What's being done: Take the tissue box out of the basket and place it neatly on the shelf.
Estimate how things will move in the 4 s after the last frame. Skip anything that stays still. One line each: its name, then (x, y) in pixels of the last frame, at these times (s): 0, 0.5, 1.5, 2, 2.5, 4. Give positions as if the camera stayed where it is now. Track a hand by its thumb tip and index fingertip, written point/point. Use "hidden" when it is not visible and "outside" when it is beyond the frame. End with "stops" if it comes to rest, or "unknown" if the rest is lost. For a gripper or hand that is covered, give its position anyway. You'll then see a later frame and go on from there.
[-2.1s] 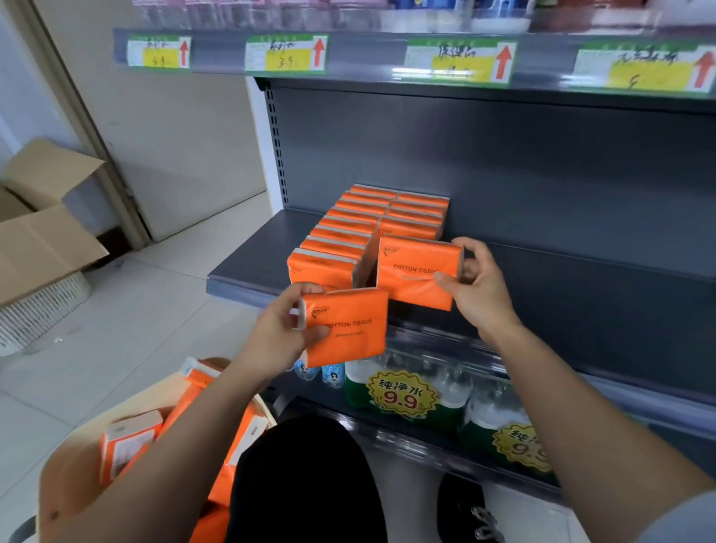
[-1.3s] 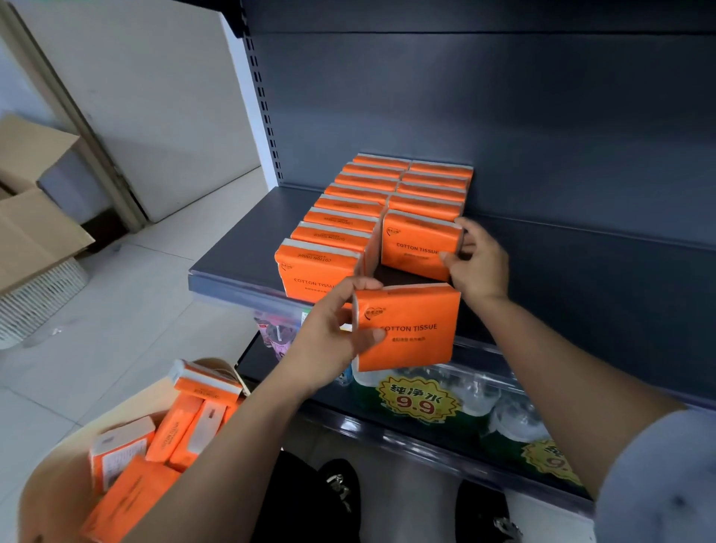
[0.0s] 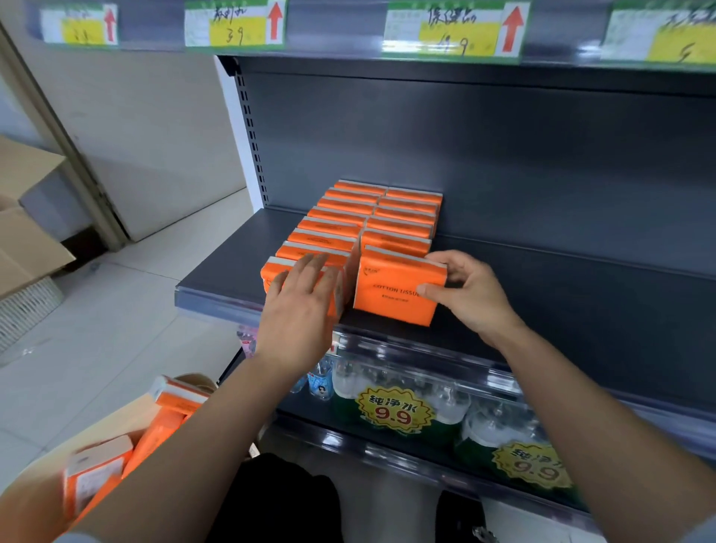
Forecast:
orange tissue pack: (399, 287) (390, 275) (391, 268) stops
orange tissue pack: hidden hidden hidden (185, 472) (197, 462) (229, 404)
orange tissue pack: hidden hidden hidden outside (210, 536) (210, 468)
left hand: (323, 316)/(333, 271) (324, 314)/(325, 258) (248, 379)/(254, 328) (147, 474)/(157, 428) (241, 518)/(233, 519) (216, 457)/(205, 473)
right hand: (418, 288)/(422, 262) (405, 276)/(418, 253) (300, 367)/(299, 339) (215, 446)/(214, 417) (229, 457)/(225, 435) (239, 394)/(256, 364)

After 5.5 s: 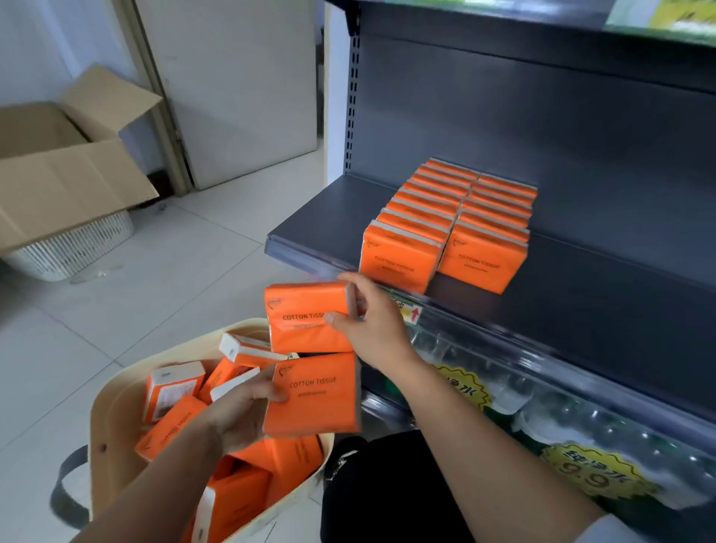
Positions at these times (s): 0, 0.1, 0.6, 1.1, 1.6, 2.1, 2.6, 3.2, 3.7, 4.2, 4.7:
orange tissue pack: (310, 317) (326, 304) (493, 241) (479, 277) (475, 272) (485, 255) stops
orange tissue pack: (312, 394) (329, 384) (395, 345) (424, 339) (437, 338) (454, 303) (472, 282) (462, 283) (481, 287) stops
left hand: (291, 407)/(311, 372) (311, 390)/(322, 360) (379, 345)/(363, 313) (407, 337)/(394, 307) (425, 331)/(413, 305) (429, 301)/(437, 257) (408, 291)/(420, 231) (407, 291)/(420, 232) (377, 303)/(391, 248) (245, 391)/(253, 341) (209, 427)/(205, 376)
right hand: (323, 313)/(333, 276) (341, 305)/(352, 264) (513, 248)/(551, 216) (500, 285)/(517, 253) (493, 281)/(519, 252) (470, 311)/(475, 269) (492, 285)/(502, 259) (479, 289)/(499, 272) (431, 315)/(438, 279) (319, 383)/(318, 354) (277, 405)/(278, 374)

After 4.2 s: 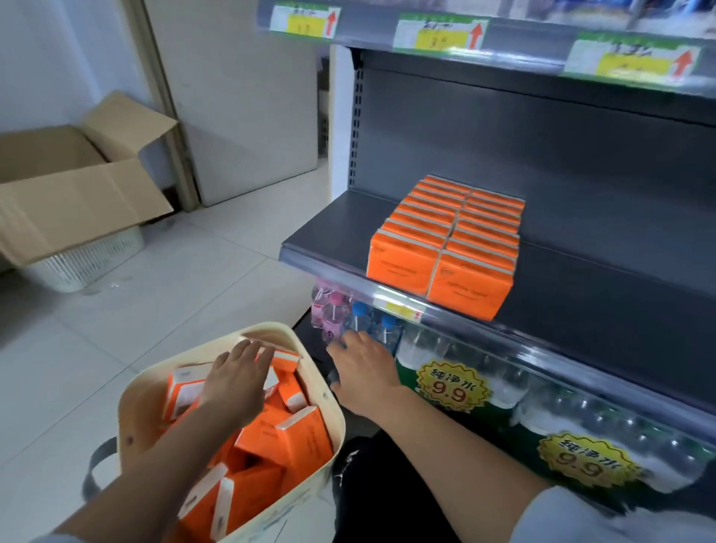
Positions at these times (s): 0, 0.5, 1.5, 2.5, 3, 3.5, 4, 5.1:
orange tissue pack: (268, 381) (268, 381) (274, 377) (271, 380) (290, 313) (394, 242) (551, 221) (567, 251)
orange tissue pack: (200, 416) (200, 416) (200, 416) (218, 434) (240, 355) (333, 292) (465, 285) (609, 294)
left hand: (266, 382)/(273, 337) (229, 420)/(225, 373) (282, 415)/(275, 402) (233, 425)/(218, 418) (238, 376)/(238, 352) (321, 301)/(312, 280) (437, 287)/(433, 257) (577, 298)/(592, 274)
right hand: (334, 373)/(332, 347) (295, 395)/(295, 368) (289, 368)/(297, 377) (282, 370)/(289, 358) (303, 311)/(318, 295) (413, 253)/(428, 228) (577, 226)/(605, 207) (585, 252)/(602, 240)

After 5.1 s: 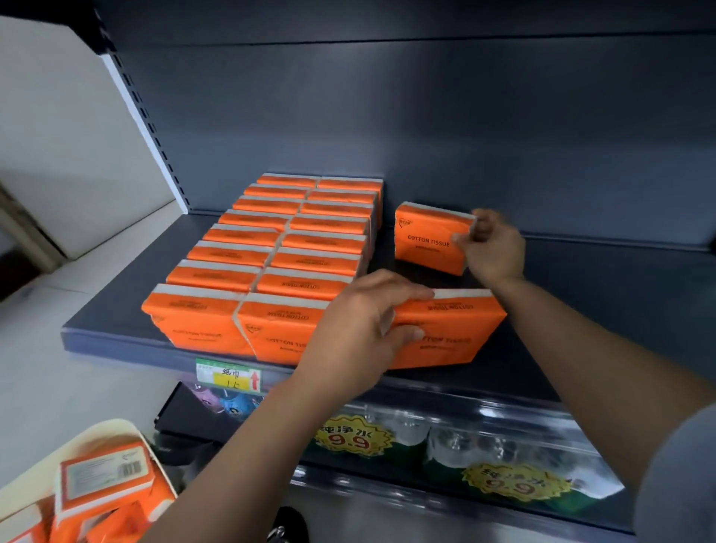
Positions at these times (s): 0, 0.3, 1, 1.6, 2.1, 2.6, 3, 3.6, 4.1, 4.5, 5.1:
orange tissue pack: (433, 237) (427, 221) (415, 210) (415, 194) stops
orange tissue pack: (443, 328) (443, 317) (447, 312) (429, 300) (442, 257) (416, 227) (409, 221) (414, 225) stops
left hand: (422, 328)/(434, 287) (422, 320)/(432, 281) (427, 318)/(438, 278) (409, 300)/(417, 263) (372, 298)/(360, 242) (362, 302)/(357, 250) (364, 299)/(356, 248) (372, 298)/(355, 248) (287, 413)/(286, 361) (162, 500)/(172, 466) outside
right hand: (453, 233)/(472, 211) (451, 218)/(463, 206) (440, 201)/(455, 183) (457, 277)/(428, 248) (465, 250)/(470, 222) (439, 216)/(438, 194) (436, 213)/(434, 193) (430, 268)/(440, 235) (384, 367)/(390, 333) (286, 463)/(292, 414) outside/(126, 526)

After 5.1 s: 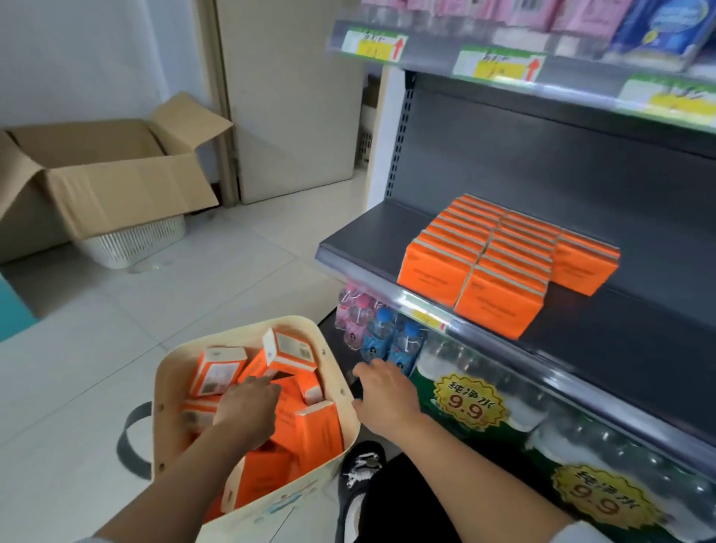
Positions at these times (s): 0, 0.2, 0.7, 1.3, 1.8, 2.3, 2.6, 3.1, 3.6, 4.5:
orange tissue pack: hidden hidden (208, 478) (294, 396) (321, 358) (346, 357) (346, 354) (354, 308) (519, 245) (580, 290)
orange tissue pack: (319, 433) (319, 433) (319, 433) (319, 433) (319, 433) (323, 435) (324, 440) (337, 366) (503, 322) (610, 325)
left hand: (270, 405)/(279, 389) (249, 439)/(258, 428) (242, 479)/(244, 453) (291, 384)/(285, 372) (311, 369)/(318, 357) (319, 437)/(315, 403) (322, 438)/(318, 422) (320, 367)/(317, 346) (470, 326)/(460, 292) (563, 329)/(592, 302)
right hand: (356, 393)/(357, 370) (344, 401)/(342, 382) (326, 420)/(327, 399) (320, 385)/(321, 371) (314, 371)/(325, 361) (353, 356)/(367, 340) (350, 344)/(364, 332) (365, 307)/(383, 293) (553, 254)/(589, 233) (611, 292)/(628, 279)

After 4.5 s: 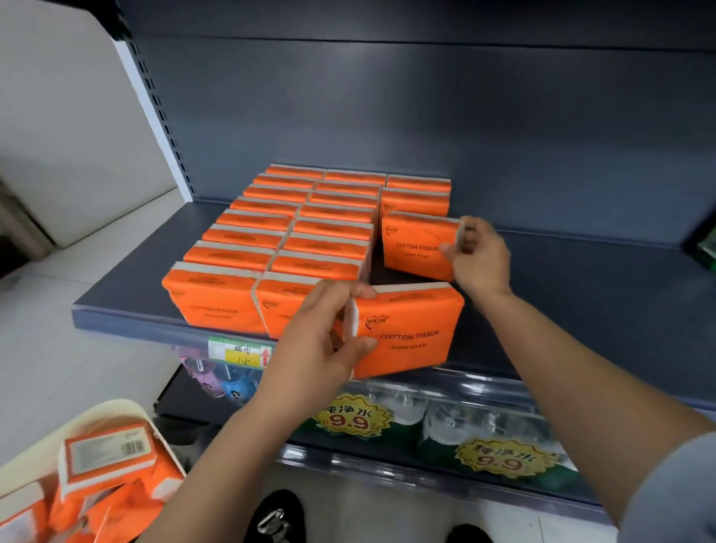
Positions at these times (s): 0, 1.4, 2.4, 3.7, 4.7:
orange tissue pack: (422, 245) (412, 214) stops
orange tissue pack: (405, 328) (404, 297) (411, 243) stops
left hand: (375, 334)/(381, 298) (372, 303)/(370, 256) (336, 331)/(346, 278) (199, 467)/(206, 398) outside
right hand: (443, 243)/(457, 219) (422, 305)/(418, 250) (427, 236)/(434, 207) (301, 416)/(321, 354) (151, 533)/(158, 482)

